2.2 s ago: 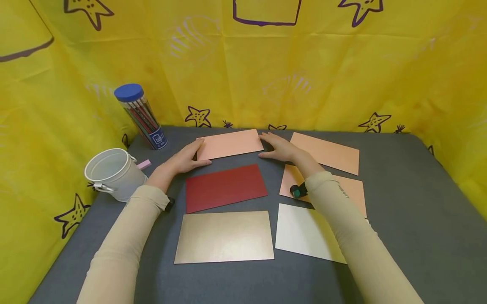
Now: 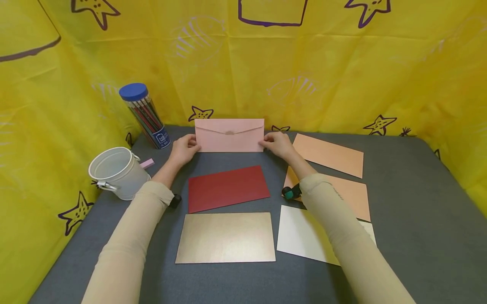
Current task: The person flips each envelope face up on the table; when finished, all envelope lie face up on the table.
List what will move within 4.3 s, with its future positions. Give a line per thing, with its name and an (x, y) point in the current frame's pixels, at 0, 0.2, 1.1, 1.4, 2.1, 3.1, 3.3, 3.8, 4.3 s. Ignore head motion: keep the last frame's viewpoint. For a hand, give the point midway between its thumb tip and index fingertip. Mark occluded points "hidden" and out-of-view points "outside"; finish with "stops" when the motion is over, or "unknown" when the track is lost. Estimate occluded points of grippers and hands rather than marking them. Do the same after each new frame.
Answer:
left hand: (195, 141) (194, 141) (196, 145) (196, 146) (197, 147) (207, 175) (207, 189) (202, 195) (202, 195)
right hand: (258, 143) (258, 143) (255, 147) (255, 148) (256, 147) (252, 168) (253, 182) unknown

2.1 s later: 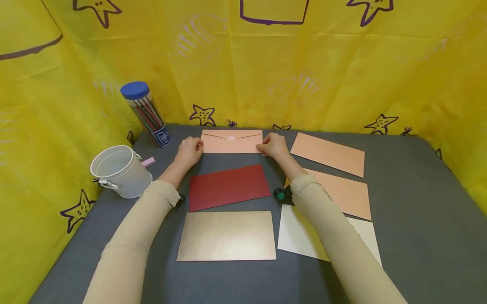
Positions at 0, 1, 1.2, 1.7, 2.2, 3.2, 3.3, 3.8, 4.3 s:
red envelope: (229, 187) (229, 187) (229, 187) (230, 186) (229, 185) (229, 186) (229, 186) (229, 184) (229, 176)
left hand: (198, 146) (208, 173) (208, 187) (203, 193) (203, 194) (203, 196) (203, 196) (200, 196) (192, 186)
right hand: (258, 146) (253, 167) (254, 181) unknown

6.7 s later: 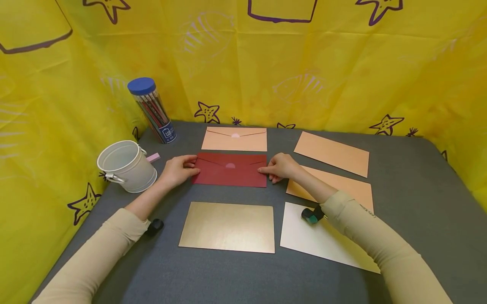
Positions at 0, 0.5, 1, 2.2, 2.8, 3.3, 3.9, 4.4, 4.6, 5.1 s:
gold envelope: (229, 226) (229, 226) (229, 226) (229, 226) (230, 226) (229, 222) (229, 212) (229, 195) (226, 202) (223, 213)
left hand: (194, 164) (195, 167) (202, 174) (203, 228) (202, 229) (199, 229) (191, 215) (187, 194) (188, 189) (191, 192)

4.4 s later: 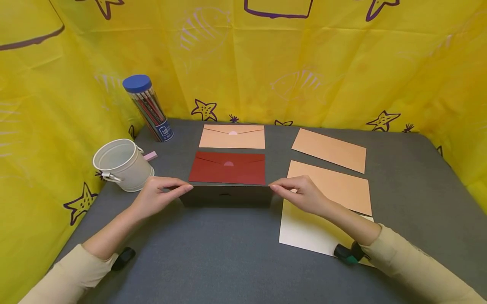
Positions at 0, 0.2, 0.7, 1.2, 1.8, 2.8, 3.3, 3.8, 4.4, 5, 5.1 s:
gold envelope: (227, 193) (224, 200) (222, 211) (221, 212) (221, 214) stops
left hand: (185, 192) (186, 187) (189, 190) (190, 192) (191, 193) (201, 192) (249, 173) (289, 150) (297, 144) stops
right hand: (270, 193) (267, 190) (261, 195) (261, 200) (261, 201) (270, 194) (315, 165) (345, 157) (350, 158) stops

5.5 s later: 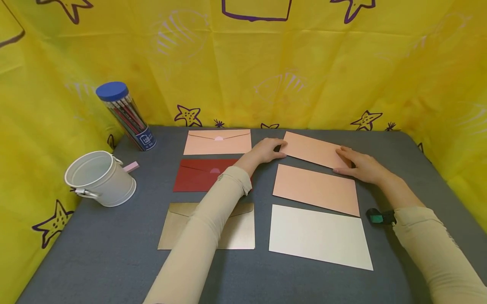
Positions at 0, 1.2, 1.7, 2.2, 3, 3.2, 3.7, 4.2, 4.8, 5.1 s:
pink envelope: (315, 150) (314, 141) (308, 139) (300, 141) stops
left hand: (285, 149) (282, 129) (273, 134) (268, 139) (269, 145) (269, 147) (275, 156) (280, 180) (280, 187) (280, 188)
right hand: (335, 160) (344, 153) (334, 151) (329, 148) (329, 149) (329, 150) (330, 153) (324, 177) (334, 196) (334, 197)

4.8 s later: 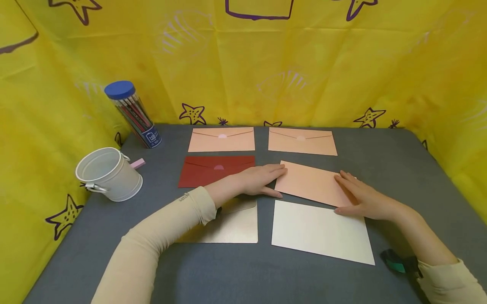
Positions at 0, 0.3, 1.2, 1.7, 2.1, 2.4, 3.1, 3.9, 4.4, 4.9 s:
pink envelope: (318, 184) (318, 184) (319, 182) (319, 172) (311, 169) (308, 168) (305, 171) (305, 176) stops
left hand: (283, 184) (282, 184) (281, 182) (278, 168) (273, 162) (269, 158) (267, 164) (269, 173) (275, 189) (284, 226)
right hand: (336, 193) (336, 193) (336, 192) (343, 181) (345, 172) (343, 169) (338, 173) (339, 177) (337, 186) (326, 230)

